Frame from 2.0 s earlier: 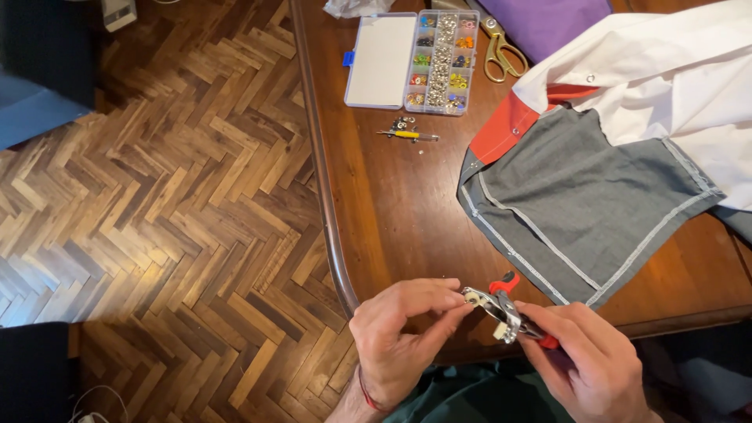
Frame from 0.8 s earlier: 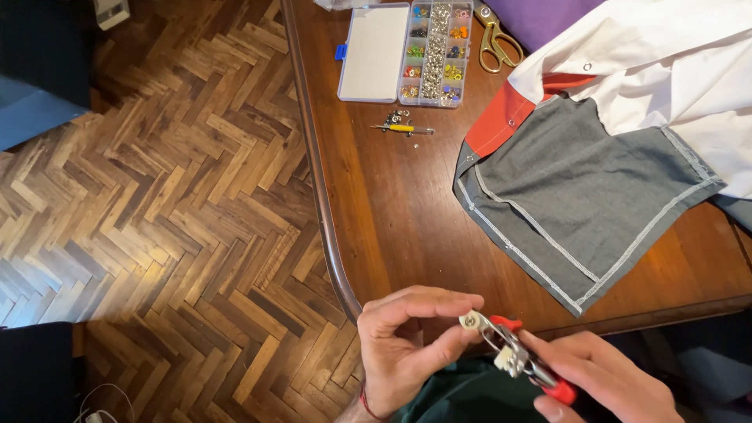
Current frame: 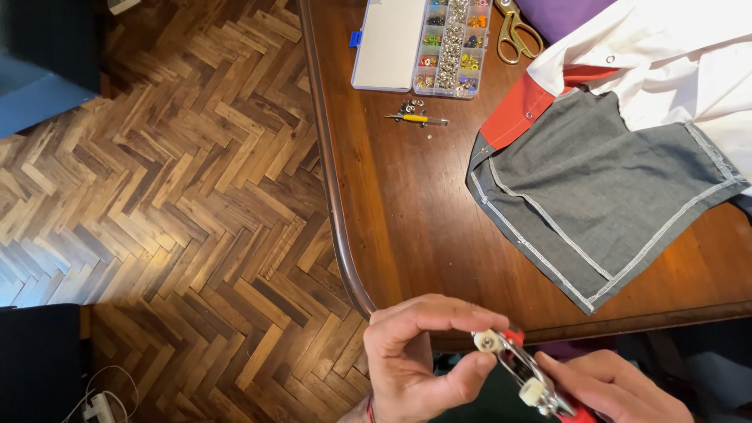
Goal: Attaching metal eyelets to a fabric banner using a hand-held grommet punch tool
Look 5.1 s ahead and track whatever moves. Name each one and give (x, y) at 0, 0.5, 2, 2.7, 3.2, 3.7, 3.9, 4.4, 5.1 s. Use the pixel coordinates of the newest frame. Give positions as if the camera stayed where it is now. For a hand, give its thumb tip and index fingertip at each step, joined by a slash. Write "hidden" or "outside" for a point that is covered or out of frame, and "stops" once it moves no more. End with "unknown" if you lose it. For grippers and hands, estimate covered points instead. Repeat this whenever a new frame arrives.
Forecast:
red-handled grommet pliers: (531, 376) (505, 342) (410, 260) (401, 259) (420, 264) (426, 271) (434, 270) (439, 270) (456, 281)
small metal eyelet: hidden hidden hidden outside hidden hidden hidden (489, 253) (503, 264)
left hand: (497, 357)/(487, 324) (467, 315)/(472, 300) (408, 266)/(409, 252) (406, 273)/(391, 255) (426, 291)/(410, 263) (433, 295)/(419, 274) (437, 296)/(422, 275) (448, 284)/(427, 274) (456, 305)/(440, 278)
right hand: (557, 411)/(538, 355) (528, 396)/(522, 337) outside/(470, 7) outside (494, 254)/(479, 253) (480, 270)/(478, 266) (484, 270)/(486, 261) (483, 264)/(497, 238) (503, 279)/(514, 256)

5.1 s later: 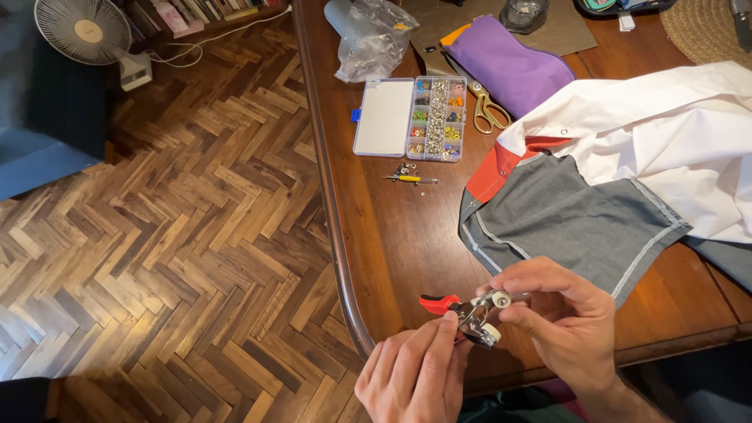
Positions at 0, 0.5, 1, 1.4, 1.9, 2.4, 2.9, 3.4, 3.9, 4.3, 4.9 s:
red-handled grommet pliers: (465, 314) (488, 327) (481, 274) (449, 257) (388, 330) (421, 368) (455, 373) (407, 368) (424, 362) (423, 370) (431, 376)
small metal eyelet: (502, 301) (516, 306) (498, 250) (455, 220) (402, 274) (436, 295) (477, 320) (442, 326) (456, 324) (454, 332) (462, 334)
left hand: (468, 334)/(451, 312) (488, 349)/(471, 324) (450, 289)/(461, 263) (445, 286)/(434, 245) (341, 246)/(360, 220) (452, 276)/(460, 265) (482, 288)/(508, 283) (461, 293)/(479, 283) (471, 285)/(492, 281) (477, 303)/(496, 290) (484, 306)/(501, 287)
right hand: (503, 315)/(511, 293) (513, 318)/(522, 293) (499, 323)/(477, 273) (453, 303)/(460, 258) (340, 348)/(398, 285) (376, 374)/(442, 311) (408, 374)/(475, 320) (368, 363)/(446, 324) (374, 362)/(465, 319) (380, 367)/(466, 330) (382, 368)/(461, 326)

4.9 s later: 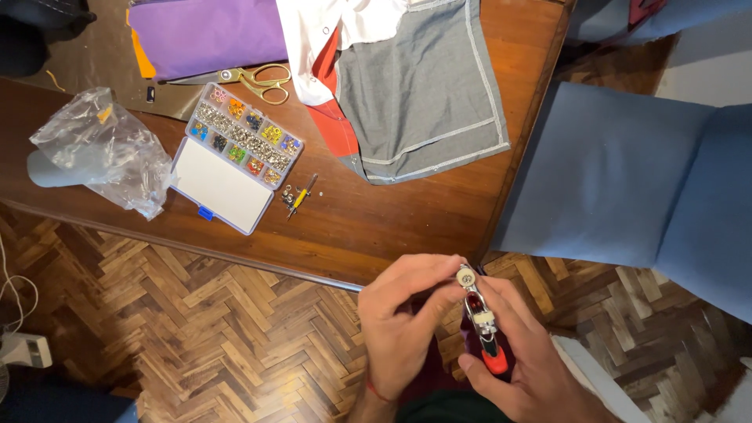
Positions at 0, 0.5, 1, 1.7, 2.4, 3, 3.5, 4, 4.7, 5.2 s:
red-handled grommet pliers: (483, 324) (481, 331) (482, 318) (459, 229) (449, 227) (442, 218) (441, 217) (443, 215) stops
small metal eyelet: (466, 278) (462, 282) (466, 267) (451, 190) (434, 184) (424, 174) hidden hidden hidden hidden
left hand: (464, 284)/(459, 266) (464, 288)/(462, 272) (467, 276)/(464, 253) (422, 176)/(422, 170) (415, 172)/(414, 169) (407, 174)/(415, 169) (410, 177)/(417, 172) (411, 178)/(415, 174) (410, 178)/(416, 175) (419, 212)/(404, 213)
right hand: (462, 357)/(460, 272) (463, 366)/(462, 282) (466, 350)/(460, 273) (451, 254)/(445, 244) (436, 244)/(435, 224) (429, 235)/(427, 226) (431, 233)/(432, 213) (428, 228)/(429, 222) (431, 228)/(433, 224) (432, 226)/(435, 229)

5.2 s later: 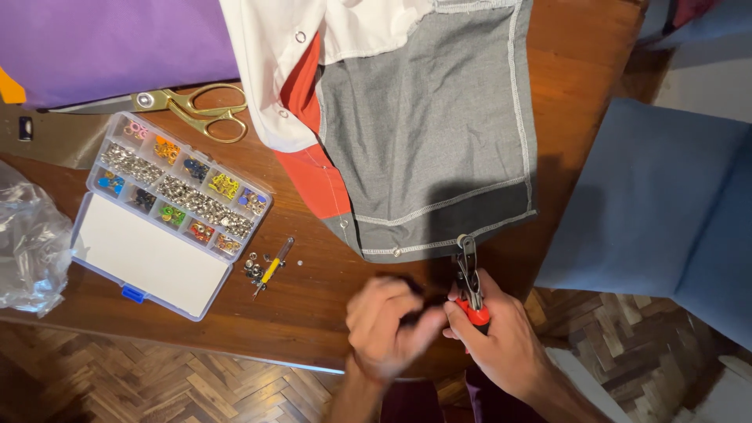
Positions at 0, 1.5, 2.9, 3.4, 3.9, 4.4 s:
red-handled grommet pliers: (469, 284) (481, 282) (516, 294) (497, 327) (492, 338) (486, 316)
grey, red and white fabric banner: (391, 85) (391, 85) (391, 85) (416, 126) (421, 134) (417, 119)
small metal eyelet: hidden hidden (521, 271) (490, 296) (488, 310) hidden
left hand: (444, 313)/(419, 305) (497, 345)/(484, 363) (507, 337)/(487, 321) (471, 299)/(471, 299) (464, 310)/(471, 314) (446, 275)/(454, 270)
right hand: (449, 303)/(452, 304) (443, 289)/(477, 319) (493, 302)/(476, 294) (472, 341)/(471, 296) (470, 338)/(469, 299) (470, 345)/(466, 305)

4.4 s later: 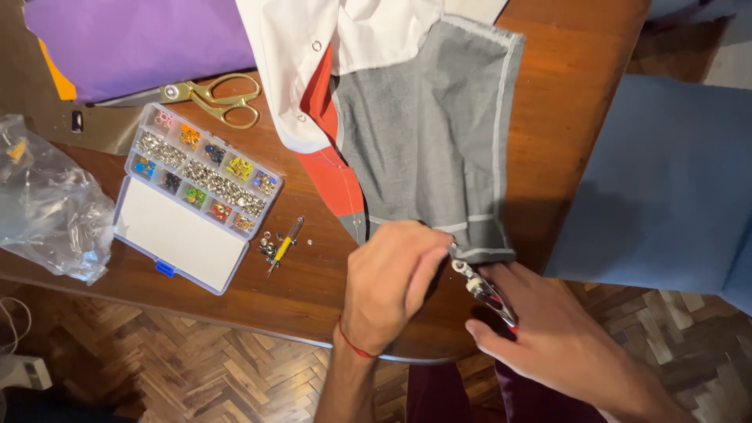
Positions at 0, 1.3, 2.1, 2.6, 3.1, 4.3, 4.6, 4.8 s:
red-handled grommet pliers: (489, 296) (533, 224) (543, 226) (545, 232) (553, 230) (506, 271) (456, 255) (451, 241)
grey, red and white fabric banner: (405, 94) (379, 91) (382, 89) (386, 98) (389, 99) (387, 118) (412, 117) (412, 117)
small metal eyelet: hidden (433, 254) (442, 257) (439, 260) (450, 244) hidden hidden hidden
left hand: (437, 245)/(445, 242) (427, 266)/(426, 246) (428, 258)/(427, 253) (436, 268)/(431, 256) (398, 259)/(404, 247) (421, 270)/(418, 275) (425, 268)/(419, 262) (430, 272)/(422, 269)
right hand: (472, 323)/(470, 285) (480, 235)/(480, 228) (496, 239)/(492, 228) (495, 246)/(491, 238) (509, 237)/(509, 237) (501, 290)/(485, 255) (478, 261)/(462, 234) (477, 252)/(481, 252)

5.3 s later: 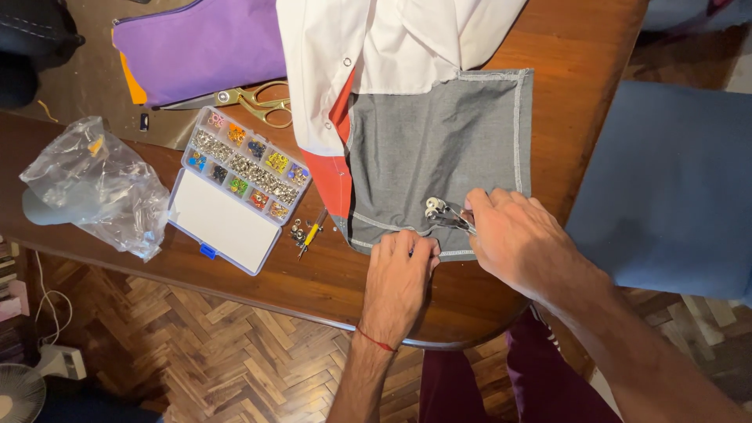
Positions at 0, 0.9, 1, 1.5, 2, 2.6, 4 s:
red-handled grommet pliers: (456, 219) (544, 226) (539, 252) (541, 225) (605, 248) (489, 389) (363, 287)
grey, red and white fabric banner: (414, 100) (414, 100) (414, 100) (414, 100) (414, 100) (414, 100) (379, 152)
left hand: (437, 257)/(431, 253) (436, 299)/(425, 279) (466, 324)/(454, 293) (434, 294)/(419, 265) (425, 364)/(421, 334) outside (477, 241)/(443, 267)
right hand: (480, 232)/(480, 228) (524, 240)/(508, 247) (550, 266)/(495, 276) (539, 216)/(507, 236) (632, 217)/(564, 261) outside/(470, 413) outside

